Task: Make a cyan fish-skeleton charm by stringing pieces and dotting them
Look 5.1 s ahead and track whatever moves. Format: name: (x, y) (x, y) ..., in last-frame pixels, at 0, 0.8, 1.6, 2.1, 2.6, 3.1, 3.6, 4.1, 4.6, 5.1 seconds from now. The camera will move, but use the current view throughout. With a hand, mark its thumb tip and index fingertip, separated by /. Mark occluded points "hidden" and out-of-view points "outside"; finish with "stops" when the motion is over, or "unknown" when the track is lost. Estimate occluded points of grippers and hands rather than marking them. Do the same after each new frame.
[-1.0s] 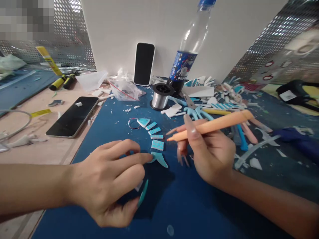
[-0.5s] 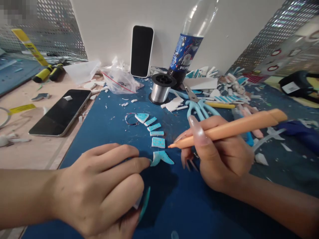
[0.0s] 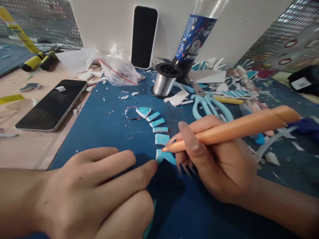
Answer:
orange marker pen: (232, 130) (216, 131) (217, 130) (214, 129) (218, 129) (221, 129) (218, 129) (219, 128) (222, 128) (229, 127)
left hand: (130, 209)/(128, 205) (133, 200)/(127, 201) (132, 206)/(127, 199) (129, 200)/(129, 202) (130, 199)/(129, 199) (127, 202)/(128, 201) (128, 197)/(126, 203) (121, 195)/(125, 204) (123, 193)/(127, 201) (125, 196)/(123, 201)
right hand: (182, 138)/(174, 146) (174, 140)/(166, 145) (173, 141)/(166, 145) (173, 139)/(166, 147) (176, 139)/(169, 143) (178, 139)/(171, 144) (179, 139)/(168, 143) (180, 139)/(169, 143) (181, 137)/(173, 145) (183, 139)/(175, 145)

